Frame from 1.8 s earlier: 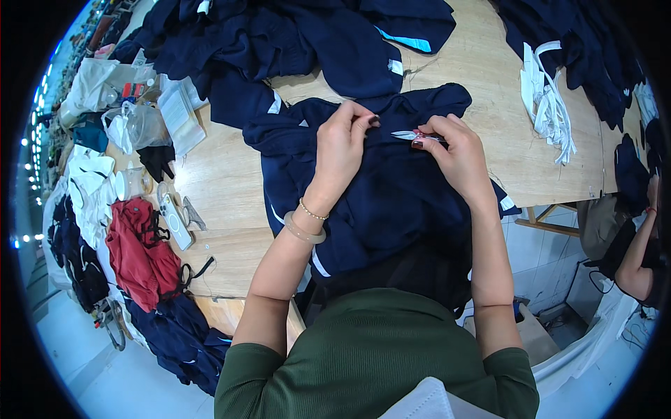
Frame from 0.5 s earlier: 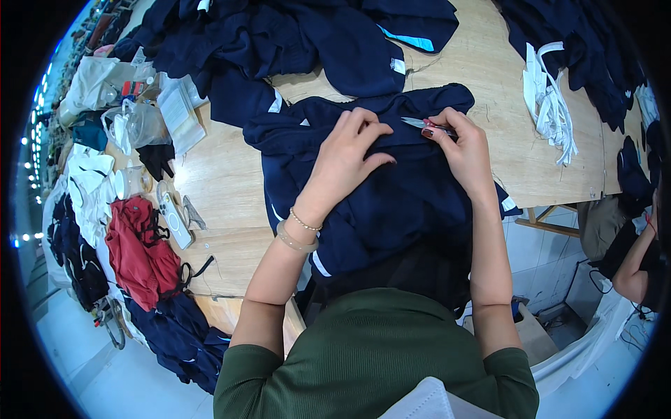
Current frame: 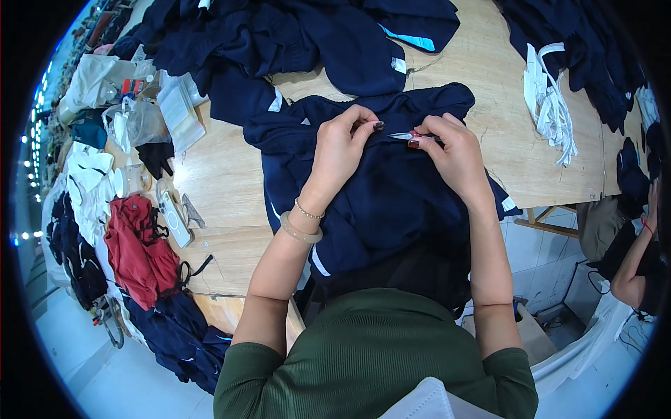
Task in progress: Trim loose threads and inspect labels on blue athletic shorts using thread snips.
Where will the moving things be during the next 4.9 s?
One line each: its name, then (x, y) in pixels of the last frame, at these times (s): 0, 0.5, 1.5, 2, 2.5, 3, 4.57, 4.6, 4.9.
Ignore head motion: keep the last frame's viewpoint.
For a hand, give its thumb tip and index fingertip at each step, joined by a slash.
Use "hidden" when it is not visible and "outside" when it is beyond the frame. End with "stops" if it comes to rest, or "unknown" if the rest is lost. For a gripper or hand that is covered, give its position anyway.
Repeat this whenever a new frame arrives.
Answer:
red-handled thread snips: (413, 136) (405, 137) (434, 118) (407, 136) (402, 136) (446, 109) (401, 125) stops
left hand: (373, 123)/(372, 121) (377, 124)/(374, 122) (373, 133)/(372, 127) (370, 124)/(370, 118) (373, 125)/(372, 116) (300, 108)/(303, 94) (374, 118)/(372, 117) stops
right hand: (418, 139)/(424, 136) (407, 140)/(416, 137) (434, 125)/(438, 122) (411, 140)/(418, 134) (406, 141)/(414, 134) (444, 116)/(445, 110) (406, 126)/(414, 123) stops

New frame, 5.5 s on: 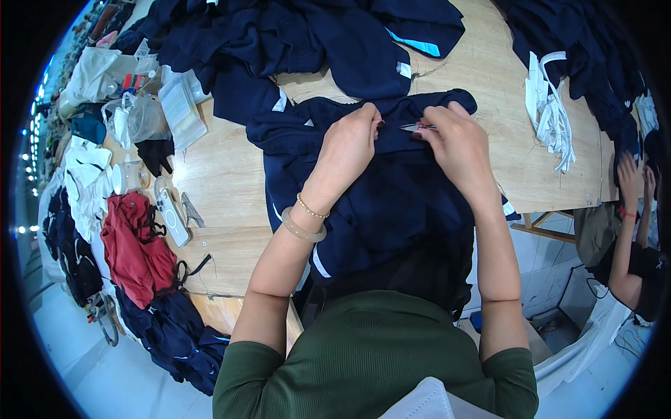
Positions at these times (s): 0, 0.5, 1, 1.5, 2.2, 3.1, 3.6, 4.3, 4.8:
red-handled thread snips: (419, 128) (415, 122) (401, 129) (406, 127) (465, 109) (414, 126) (411, 130) (409, 130) (415, 118)
right hand: (421, 130)/(429, 127) (418, 126)/(426, 123) (409, 125)/(409, 119) (413, 129)/(417, 123) (463, 117)/(465, 111) (414, 137)/(420, 124) (413, 139)/(415, 125) (412, 139)/(413, 128) (415, 126)/(417, 115)

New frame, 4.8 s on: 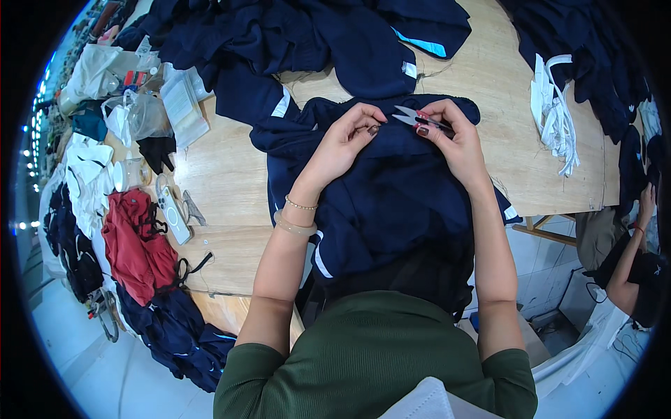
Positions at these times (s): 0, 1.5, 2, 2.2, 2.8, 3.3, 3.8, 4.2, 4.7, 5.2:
red-handled thread snips: (420, 119) (423, 123) (409, 122) (407, 122) (401, 123) (430, 109) (431, 107) (422, 123) (407, 129) (407, 130)
left hand: (380, 134)/(383, 121) (382, 128)/(385, 119) (375, 118)/(378, 116) (375, 117)/(378, 115) (374, 116)/(378, 115) (370, 121)/(382, 112) (381, 140)/(373, 132) (371, 132)/(370, 128) (368, 126)/(370, 126) (367, 125)/(369, 125)

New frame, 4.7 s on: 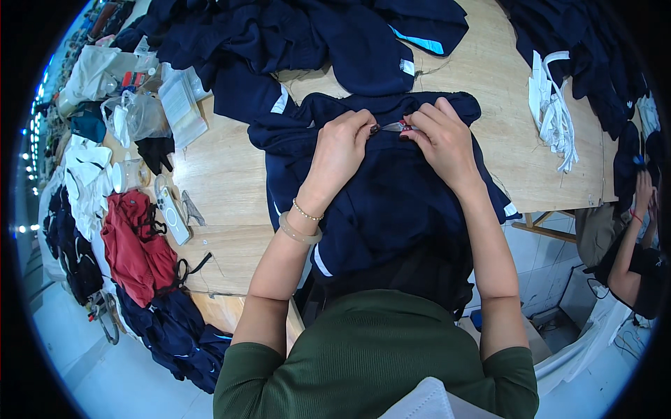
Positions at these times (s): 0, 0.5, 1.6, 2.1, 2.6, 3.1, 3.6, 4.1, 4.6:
red-handled thread snips: (405, 127) (404, 127) (436, 106) (443, 102) (436, 113) (433, 127) (423, 121) (424, 127) (426, 126)
left hand: (365, 124)/(367, 124) (365, 123)/(366, 123) (343, 101)/(353, 99) (394, 127)/(391, 109) (387, 127)/(388, 103) (391, 124)/(387, 96) (384, 118)/(383, 89) (384, 118)/(379, 83) (384, 116)/(381, 83)
right hand: (405, 133)/(412, 125) (406, 134)/(413, 125) (434, 112)/(441, 103) (440, 107)/(443, 99) (435, 118)/(440, 105) (430, 137)/(439, 118) (416, 129)/(430, 113) (415, 134)/(432, 118) (420, 134)/(433, 120)

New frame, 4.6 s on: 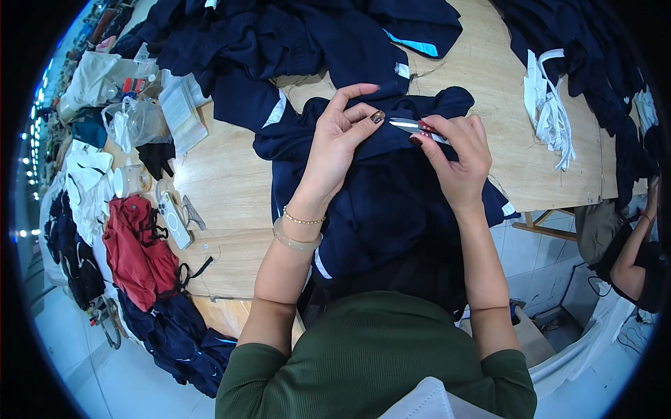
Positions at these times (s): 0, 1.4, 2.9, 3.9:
red-handled thread snips: (421, 128) (490, 111) (467, 104) (491, 119)
left hand: (380, 119)/(376, 87) (300, 114)/(307, 102) (270, 91)/(266, 77) (305, 204)/(309, 198)
right hand: (416, 136)/(428, 122) (474, 107)/(461, 112) (449, 104)/(455, 108) (475, 134)/(472, 129)

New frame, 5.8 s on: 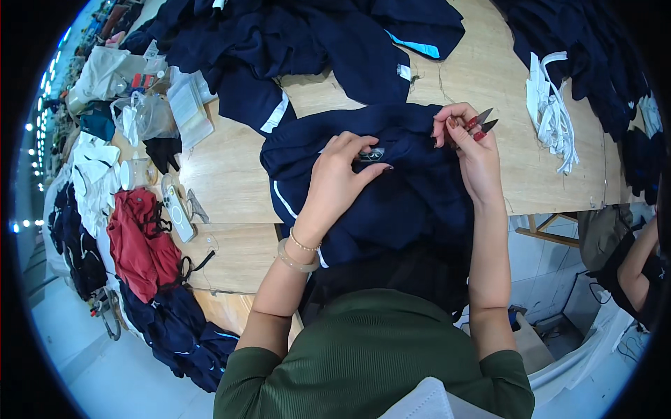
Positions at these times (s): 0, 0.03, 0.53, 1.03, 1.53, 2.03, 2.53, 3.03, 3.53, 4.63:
red-handled thread snips: (476, 129) (477, 130) (445, 129) (411, 144) (402, 147) (430, 129) (398, 128) (325, 109) (337, 124) (328, 154)
left hand: (382, 168)/(376, 142) (382, 168)/(376, 143) (372, 147)/(372, 145) (369, 141)/(372, 143) (369, 140)/(371, 143) (242, 175)/(243, 175) (323, 148)/(325, 133) (308, 152)/(309, 145) (306, 170)/(306, 164) (306, 176)/(304, 172)
right hand: (448, 118)/(437, 117) (448, 119)/(437, 119) (433, 130)/(436, 132) (414, 148)/(422, 142) (405, 151)/(409, 144) (424, 138)/(433, 124) (395, 138)/(401, 122) (323, 113)/(326, 120) (336, 126)/(339, 135) (332, 154)/(335, 165)

